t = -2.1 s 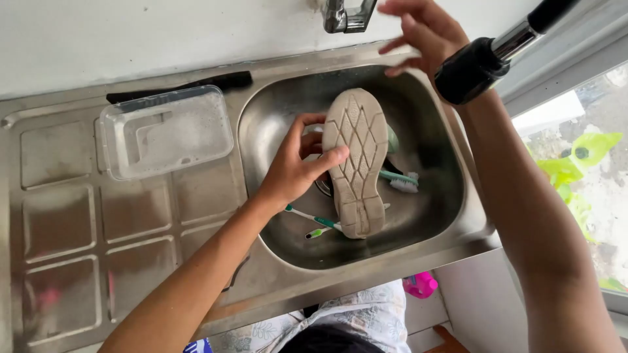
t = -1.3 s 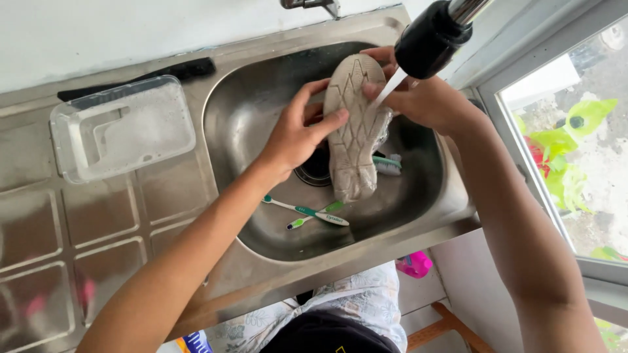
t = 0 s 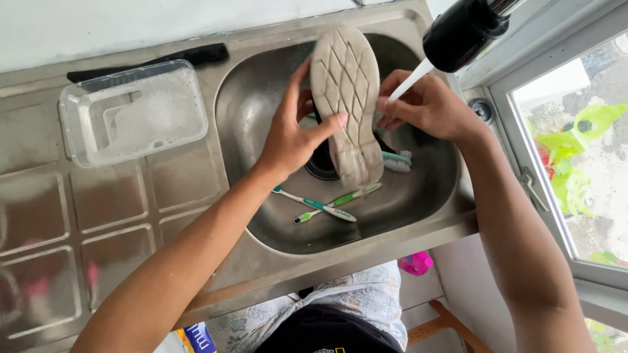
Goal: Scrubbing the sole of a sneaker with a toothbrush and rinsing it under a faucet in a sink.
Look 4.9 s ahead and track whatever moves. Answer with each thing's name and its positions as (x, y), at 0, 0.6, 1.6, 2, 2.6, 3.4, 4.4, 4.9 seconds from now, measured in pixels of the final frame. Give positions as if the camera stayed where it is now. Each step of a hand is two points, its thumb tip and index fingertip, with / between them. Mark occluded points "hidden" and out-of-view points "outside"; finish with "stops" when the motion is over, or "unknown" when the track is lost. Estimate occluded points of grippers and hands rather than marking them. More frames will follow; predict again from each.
black sneaker with beige sole: (346, 106) (344, 132) (336, 145) (324, 153) (310, 134) (316, 136) (359, 101) (380, 109)
left hand: (343, 118)/(313, 58) (342, 127)/(324, 79) (335, 123)/(321, 87) (334, 132)/(326, 87) (301, 132)/(281, 79) (294, 122)/(290, 85) (342, 110)/(331, 76) (376, 111)/(358, 64)
right hand: (378, 104)/(378, 105) (396, 102)/(397, 95) (377, 128)/(373, 121) (359, 148)/(358, 140) (335, 143)/(344, 111) (343, 132)/(330, 102) (375, 103)/(361, 84) (385, 83)/(386, 90)

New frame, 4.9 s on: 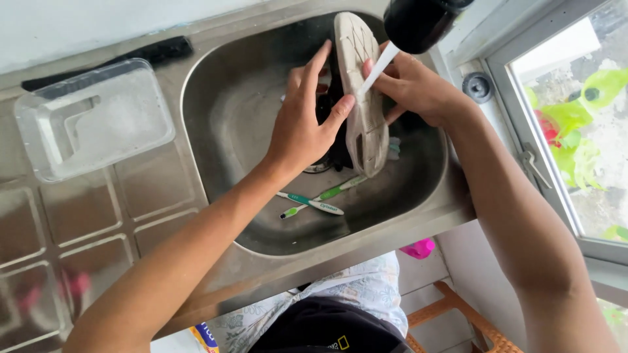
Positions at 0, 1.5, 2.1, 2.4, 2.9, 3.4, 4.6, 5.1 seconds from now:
black sneaker with beige sole: (357, 95) (343, 111) (346, 106) (334, 84) (301, 69) (321, 126) (252, 145) (243, 147)
left hand: (351, 98)/(327, 48) (349, 129)/(328, 82) (349, 69)/(304, 49) (338, 64)/(325, 54) (277, 86)/(273, 54) (294, 102)/(285, 68) (228, 123)/(219, 76) (216, 126)/(213, 84)
right hand: (361, 66)/(364, 73) (376, 63)/(365, 62) (358, 96)/(340, 55) (358, 84)/(349, 44) (375, 82)/(361, 67) (357, 129)/(352, 131) unknown

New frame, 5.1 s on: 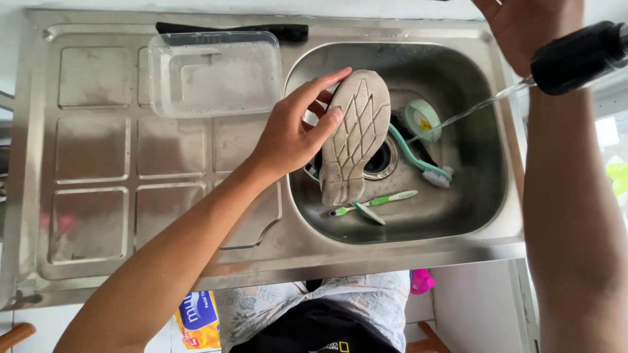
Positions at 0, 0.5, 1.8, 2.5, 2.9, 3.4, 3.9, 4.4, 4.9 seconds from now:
black sneaker with beige sole: (353, 135) (353, 133) (352, 159) (347, 165) (350, 159) (366, 161) stops
lime green and white toothbrush: (374, 202) (374, 202) (431, 106) (297, 50) (385, 55) (422, 110) (405, 129) stops
left hand: (338, 111)/(348, 74) (340, 109)/(348, 73) (344, 126)/(363, 90) (336, 142)/(352, 124) (337, 137)/(361, 96) (367, 109)/(379, 106) (362, 110)/(385, 104) (359, 107)/(389, 97) (363, 102)/(388, 92)
right hand: (481, 2)/outside outside (443, 125)/(456, 112) (313, 43)/(305, 44) (404, 63)/(398, 63) (437, 88)/(450, 95) (408, 103)/(424, 117) (401, 107)/(418, 119) (398, 107)/(418, 122)

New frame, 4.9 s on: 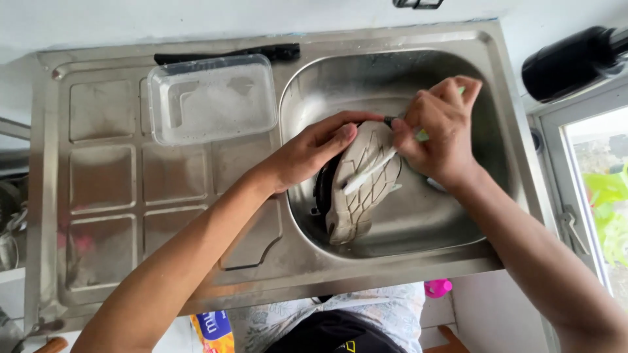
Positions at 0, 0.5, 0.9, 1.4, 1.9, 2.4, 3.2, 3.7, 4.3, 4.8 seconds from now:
lime green and white toothbrush: (400, 145) (400, 144) (420, 109) (421, 106) (396, 150) (408, 143) (441, 106) (438, 114) (428, 115) (420, 121)
left hand: (353, 122)/(379, 108) (357, 132)/(384, 122) (357, 136)/(382, 123) (350, 134)/(371, 123) (356, 127)/(383, 118) (350, 130)/(378, 126) (355, 133)/(381, 127) (354, 136)/(379, 130) (356, 133)/(380, 125) (352, 128)/(380, 124)
right hand: (392, 120)/(414, 134) (405, 116)/(418, 132) (442, 82)/(453, 100) (442, 78)/(457, 92) (395, 124)/(411, 134) (414, 114)/(431, 131) (452, 74)/(472, 90) (451, 78)/(469, 101) (443, 84)/(447, 106) (437, 90)/(433, 105)

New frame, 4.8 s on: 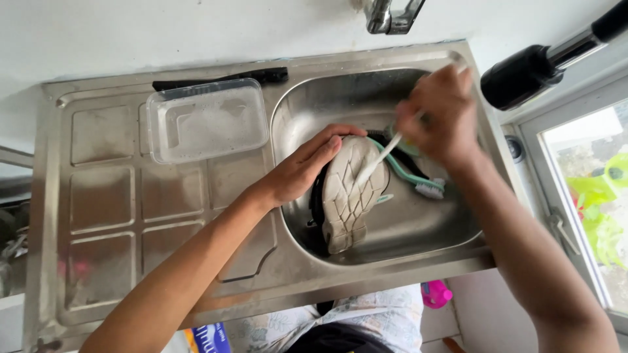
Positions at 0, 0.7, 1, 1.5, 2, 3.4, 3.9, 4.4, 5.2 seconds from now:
black sneaker with beige sole: (350, 192) (350, 193) (349, 194) (345, 194) (344, 193) (357, 205) stops
lime green and white toothbrush: (401, 133) (389, 144) (401, 137) (412, 129) (419, 125) (391, 143) (399, 136) (403, 133) (396, 135)
left hand: (338, 142)/(364, 137) (341, 140)/(372, 134) (336, 140)/(369, 134) (331, 140)/(363, 142) (331, 143)/(355, 137) (338, 216)/(347, 157) (338, 221)/(351, 163) (338, 216)/(349, 158) (336, 218)/(348, 159)
right hand: (414, 105)/(413, 119) (387, 120)/(404, 134) (404, 113)/(416, 126) (419, 102)/(432, 117) (420, 99)/(437, 107) (386, 121)/(401, 128) (397, 114)/(411, 122) (401, 109)/(416, 119) (395, 110)/(408, 122)

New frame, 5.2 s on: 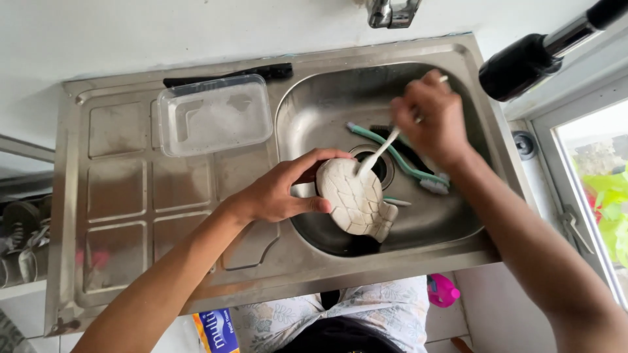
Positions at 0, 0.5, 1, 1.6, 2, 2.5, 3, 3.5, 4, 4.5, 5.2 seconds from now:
black sneaker with beige sole: (354, 199) (356, 200) (354, 199) (354, 198) (354, 198) (355, 197) (353, 197) (355, 203) (339, 190) (344, 184) (343, 190)
lime green and white toothbrush: (398, 128) (397, 135) (392, 143) (407, 131) (397, 139) (402, 135) (385, 144) (378, 139) (398, 136) (384, 163) (406, 140)
left hand: (336, 208)/(348, 151) (336, 215)/(352, 157) (335, 215)/(349, 157) (336, 213)/(352, 155) (335, 207)/(351, 152) (336, 208)/(352, 155) (336, 207)/(352, 153) (336, 221)/(352, 161) (358, 223)/(357, 155) (365, 225)/(364, 148) (362, 236)/(364, 159)
right hand: (397, 104)/(410, 116) (394, 108)/(405, 121) (383, 123)/(394, 134) (403, 103)/(419, 117) (391, 115)/(406, 124) (396, 109)/(413, 120) (378, 119)/(394, 130) (380, 114)/(394, 130) (393, 105)/(410, 125) (379, 125)/(401, 148) (409, 103)/(422, 122)

